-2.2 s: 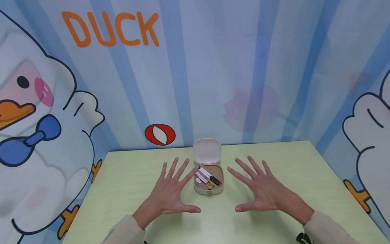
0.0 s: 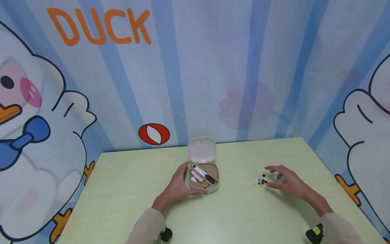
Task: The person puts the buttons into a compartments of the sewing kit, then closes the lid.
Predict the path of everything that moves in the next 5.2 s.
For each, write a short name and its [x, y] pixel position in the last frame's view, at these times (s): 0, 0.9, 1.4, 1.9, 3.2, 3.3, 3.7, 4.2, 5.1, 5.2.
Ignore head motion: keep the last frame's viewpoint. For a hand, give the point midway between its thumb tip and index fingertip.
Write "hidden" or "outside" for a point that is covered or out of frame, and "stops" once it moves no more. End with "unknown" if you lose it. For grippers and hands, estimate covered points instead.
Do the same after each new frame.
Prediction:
dark maroon button: [266, 182] [266, 182] [265, 181] [267, 181] [228, 172] [224, 172] [216, 175] stops
right hand: [260, 171] [259, 177] [259, 178] [260, 178] [225, 168] [221, 168] [214, 170] [214, 171] [246, 172] [249, 173]

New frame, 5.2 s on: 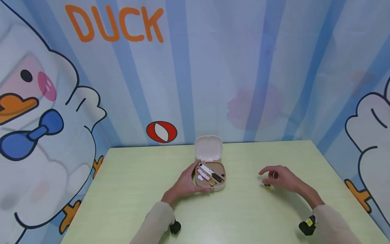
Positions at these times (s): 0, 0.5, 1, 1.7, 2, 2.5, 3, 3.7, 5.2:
brown button: [269, 182] [269, 182] [269, 183] [272, 183] [269, 182] [253, 176] [235, 171] [221, 172] [221, 173]
right hand: [256, 174] [264, 178] [264, 179] [265, 179] [262, 176] [248, 172] [231, 167] [219, 168] [240, 168]

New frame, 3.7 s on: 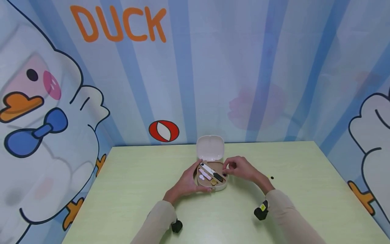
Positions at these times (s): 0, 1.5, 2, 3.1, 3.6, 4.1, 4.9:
pink button: [275, 191] [275, 191] [275, 191] [275, 191] [274, 191] [273, 191] [257, 181]
right hand: [220, 168] [242, 168] [257, 175] [267, 185] [268, 186] [267, 185] [252, 176]

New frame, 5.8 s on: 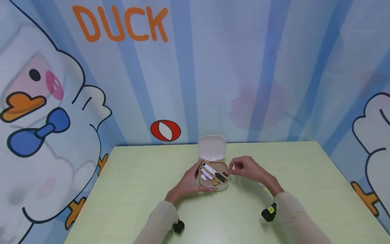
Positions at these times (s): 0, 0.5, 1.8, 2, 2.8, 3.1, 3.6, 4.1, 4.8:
right hand: [226, 168] [223, 168] [242, 167] [251, 170] [267, 182] stops

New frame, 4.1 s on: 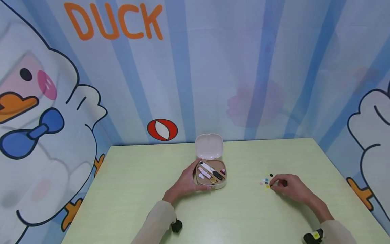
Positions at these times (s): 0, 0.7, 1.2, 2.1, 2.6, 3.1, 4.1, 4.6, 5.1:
dark green button: [271, 185] [270, 184] [261, 178] [234, 169] [224, 167] [218, 167] stops
right hand: [264, 181] [264, 180] [256, 174] [231, 166] [221, 164] [216, 164] [214, 163] [224, 161] [243, 163]

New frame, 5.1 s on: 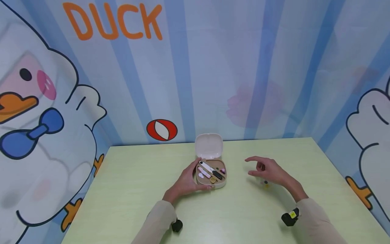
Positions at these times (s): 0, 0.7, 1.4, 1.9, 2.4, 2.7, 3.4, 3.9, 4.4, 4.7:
light blue button: [266, 179] [266, 179] [266, 179] [267, 181] [265, 179] [259, 175] [238, 169] [227, 167] [221, 167] [220, 167]
right hand: [242, 164] [259, 172] [260, 176] [262, 177] [260, 175] [254, 171] [235, 165] [224, 164] [219, 163] [218, 164]

